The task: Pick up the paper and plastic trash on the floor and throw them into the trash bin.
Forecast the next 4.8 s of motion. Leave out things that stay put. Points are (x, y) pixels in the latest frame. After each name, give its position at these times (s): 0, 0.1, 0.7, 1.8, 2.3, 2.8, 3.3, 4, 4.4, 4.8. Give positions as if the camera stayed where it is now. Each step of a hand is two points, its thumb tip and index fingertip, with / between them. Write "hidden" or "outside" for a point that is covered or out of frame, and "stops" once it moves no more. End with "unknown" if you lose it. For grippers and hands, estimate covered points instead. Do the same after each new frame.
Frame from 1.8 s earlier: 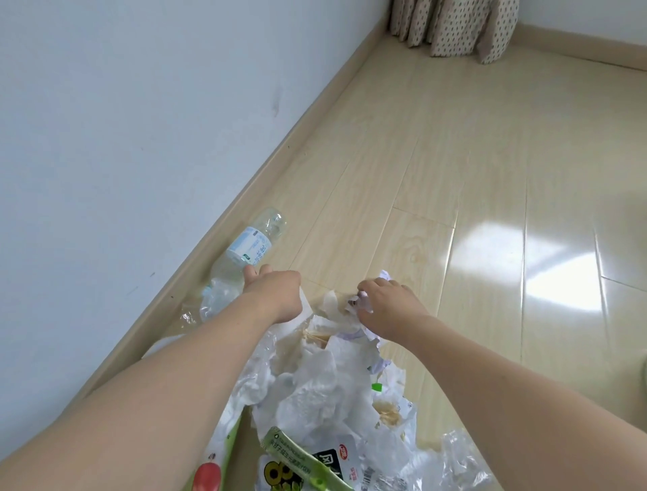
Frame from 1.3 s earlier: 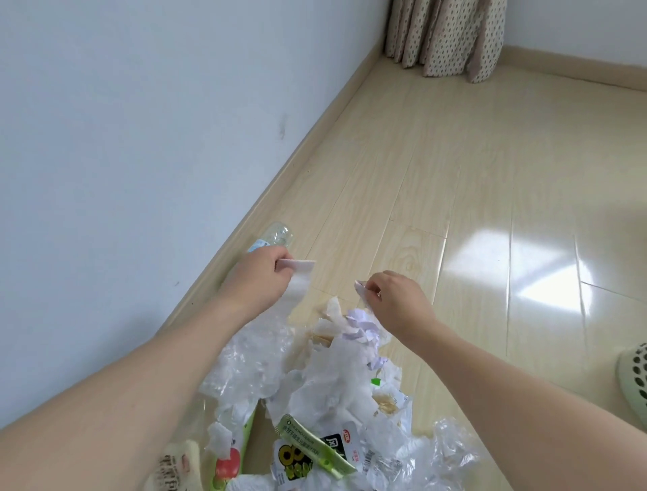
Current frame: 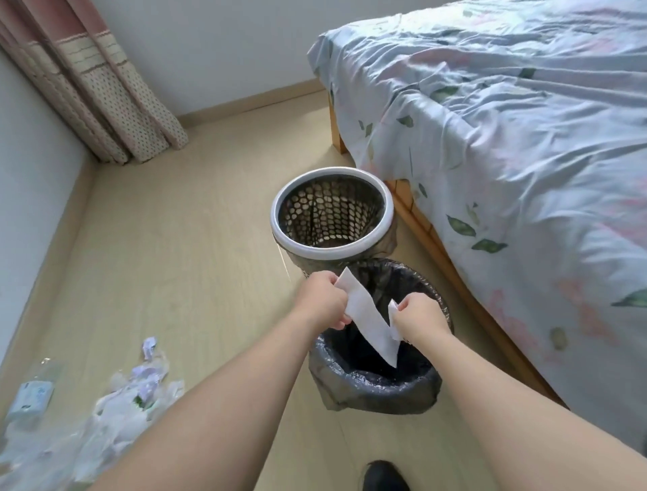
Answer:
long white paper strip: (368, 318) (374, 336) (354, 336) (354, 336) (354, 336) (354, 336) hidden hidden hidden hidden
small crumpled white paper: (393, 317) (391, 331) hidden hidden hidden hidden hidden hidden hidden hidden
green wrapper strip: (135, 481) (135, 481) (135, 481) (147, 473) (115, 385) (303, 304) (352, 356) hidden hidden hidden
small clear plastic bag: (215, 409) (215, 409) (215, 409) (179, 421) (182, 373) (352, 290) (373, 345) (355, 345) stops
left hand: (332, 299)/(345, 295) (341, 314)/(346, 314) (111, 375)/(131, 373) outside/(105, 487) (91, 410)/(85, 421) (285, 304)/(294, 298) (344, 318)/(348, 316) (112, 373)/(125, 367) (56, 490)/(68, 485) outside/(95, 485)
right hand: (398, 305)/(401, 322) (399, 323)/(404, 331) (225, 347)/(225, 337) (194, 408)/(185, 414) (184, 353)/(178, 364) (360, 262)/(363, 240) (373, 328)/(377, 316) (174, 358)/(173, 328) (128, 441)/(131, 423) (134, 456)/(145, 453)

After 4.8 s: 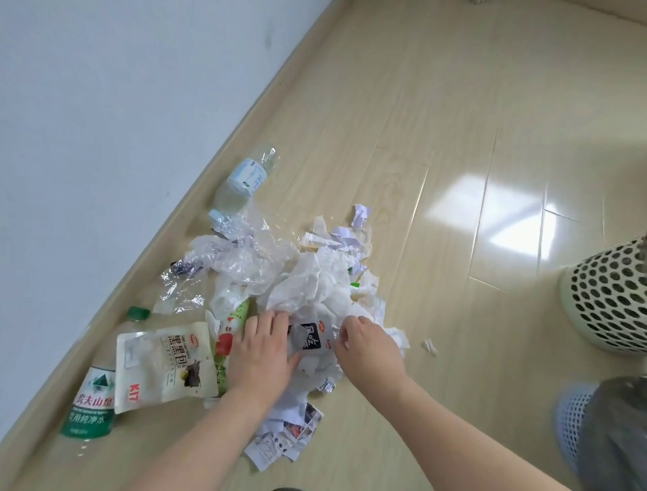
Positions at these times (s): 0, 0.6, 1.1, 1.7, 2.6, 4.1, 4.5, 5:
black and white snack packet: (308, 336) (314, 330) (511, 320) outside outside stops
white paper wad: hidden (267, 330) (426, 298) outside outside stops
flat white paper piece: (290, 411) (290, 411) (290, 411) (290, 411) (290, 411) (307, 388) (445, 362) outside
printed leaflet scrap: (283, 439) (283, 439) (283, 439) (283, 439) (283, 439) (346, 437) (504, 382) outside
left hand: (304, 350)/(285, 317) (261, 329)/(277, 321) (447, 303)/(437, 272) outside (479, 366)/(485, 366) (289, 398)/(286, 398) (436, 375)/(448, 370) outside
right hand: (340, 330)/(345, 333) (350, 330)/(356, 346) (614, 364)/(596, 384) outside (609, 438)/(583, 391) (390, 431)/(378, 424) (627, 424)/(610, 419) outside

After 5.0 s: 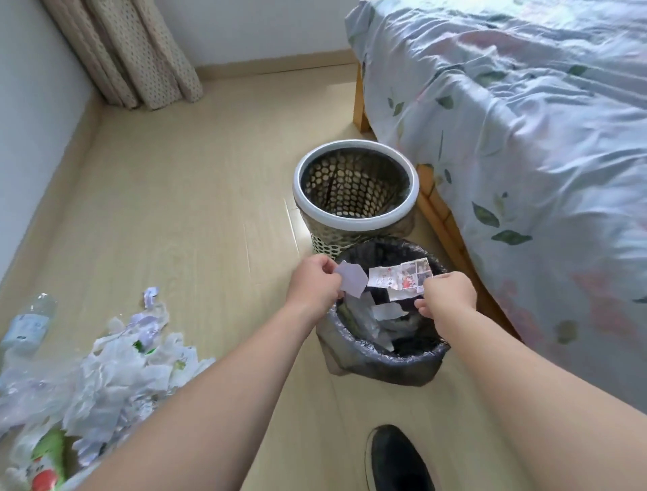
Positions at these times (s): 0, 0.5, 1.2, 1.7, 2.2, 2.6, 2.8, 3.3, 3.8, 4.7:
flat white paper piece: (351, 277) hidden hidden hidden hidden hidden (390, 326) (390, 326) hidden hidden
printed leaflet scrap: (400, 277) (402, 300) stops
small lavender paper scrap: outside outside outside outside outside (134, 483) (158, 434) (345, 283) hidden hidden
small lavender paper scrap: outside outside outside outside (155, 473) (185, 418) (222, 371) (397, 294) hidden hidden
white tissue piece: hidden hidden hidden (133, 465) (133, 465) (133, 465) hidden hidden hidden (192, 436)
left hand: (329, 282)/(336, 281) (297, 299)/(307, 299) outside outside outside outside (144, 457)/(141, 450) (333, 297)/(333, 300) (244, 296)/(251, 300) (178, 433)/(178, 431)
right hand: (429, 282)/(429, 282) (375, 293)/(374, 286) (163, 452)/(162, 446) (169, 487)/(175, 473) (174, 470)/(165, 473) (202, 423)/(205, 421) (242, 380)/(242, 378) (398, 299)/(405, 301) (321, 288)/(320, 285) (244, 360)/(238, 361)

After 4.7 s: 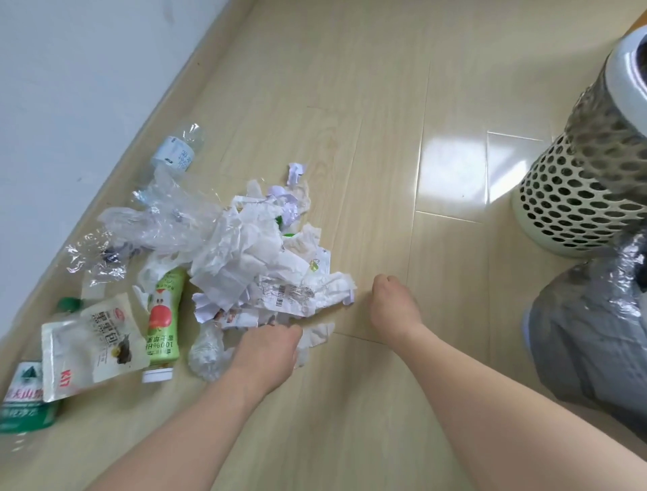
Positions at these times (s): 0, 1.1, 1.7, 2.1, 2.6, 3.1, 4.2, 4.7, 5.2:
white tissue piece: (301, 349) outside hidden hidden hidden hidden hidden hidden hidden
tiny white tissue shred: (382, 280) outside hidden hidden hidden hidden hidden hidden hidden
striped paper scrap: (272, 338) (272, 338) (272, 338) (272, 338) (274, 337) (291, 336) hidden hidden hidden
thin white tissue scrap: (318, 333) (318, 333) (318, 333) (306, 333) (325, 343) (402, 323) outside hidden hidden
left hand: (292, 340)/(290, 337) outside (378, 255)/(385, 257) (263, 351)/(265, 336) (274, 343)/(274, 336) (290, 351)/(291, 338) (645, 260)/outside (245, 352)/(249, 348) (220, 380)/(222, 373)
right hand: (385, 297)/(378, 294) outside (490, 238)/(472, 215) (326, 343)/(323, 333) (336, 357)/(329, 347) (413, 302)/(397, 305) outside (351, 328)/(339, 312) (286, 389)/(279, 381)

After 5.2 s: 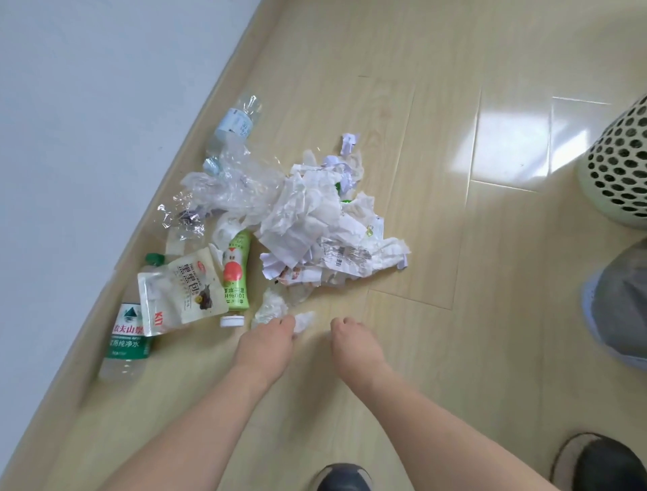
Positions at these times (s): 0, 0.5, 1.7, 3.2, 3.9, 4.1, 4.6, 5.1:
crumpled white tissue: (275, 310) (358, 258) outside outside stops
small white paper bit: (337, 324) (444, 262) outside hidden hidden hidden hidden hidden
wide torn white tissue: (389, 254) (389, 254) hidden hidden (379, 251) (384, 252) (378, 254) (396, 239)
left hand: (286, 329)/(286, 324) (357, 257)/(345, 260) outside (410, 247)/(413, 246) (335, 237)/(346, 221) (336, 238)/(350, 221) (341, 218)/(349, 212) (356, 226)/(364, 213)
right hand: (345, 340)/(338, 334) (457, 269)/(443, 268) outside (488, 243)/(478, 224) (408, 260)/(398, 257) (402, 259)/(392, 230) (396, 242)/(392, 241) (429, 232)/(419, 233)

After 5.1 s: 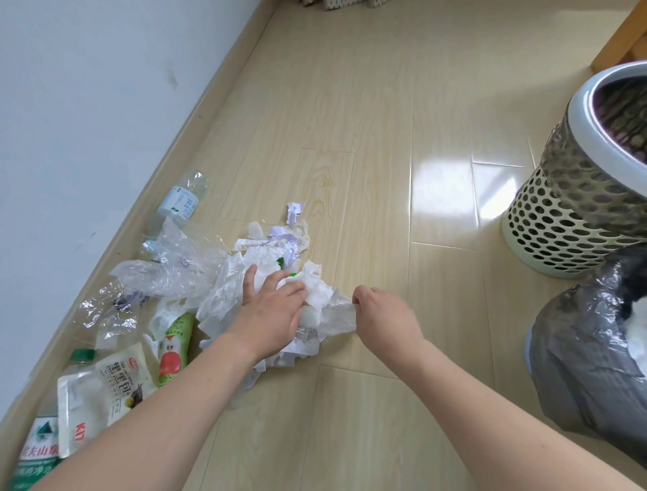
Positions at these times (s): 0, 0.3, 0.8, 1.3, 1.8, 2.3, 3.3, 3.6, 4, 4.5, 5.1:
small torn white tissue: (311, 289) (320, 281) outside outside hidden hidden hidden hidden hidden hidden hidden
wide torn white tissue: (339, 315) (379, 302) outside outside outside outside outside hidden hidden hidden hidden
tiny lavender paper scrap: hidden (403, 341) (453, 343) (453, 343) (453, 343) (403, 328) (526, 299) (642, 283) outside hidden hidden
narrow white tissue strip: hidden (337, 327) (337, 327) (337, 327) (337, 327) (337, 326) (364, 319) (423, 276) (624, 316) (632, 332) (643, 351)
small white tissue fragment: hidden hidden hidden hidden hidden hidden (428, 327) (450, 327) (450, 327) (450, 327) (412, 323)
triangular white tissue fragment: hidden hidden hidden hidden hidden hidden hidden (431, 327) (431, 327) (431, 327) (389, 309)
left hand: (297, 304)/(306, 288) (307, 278)/(321, 274) (632, 205)/outside outside (422, 239)/(452, 235) (325, 324)/(331, 313) (384, 303)/(386, 312) (476, 243)/(482, 248) outside (498, 236)/(519, 237) (371, 338)/(378, 320)
right hand: (369, 306)/(361, 306) (397, 283)/(400, 295) outside outside (506, 300)/(487, 279) (407, 352)/(395, 340) (511, 290)/(504, 313) (619, 283)/(609, 302) outside outside (425, 353)/(405, 325)

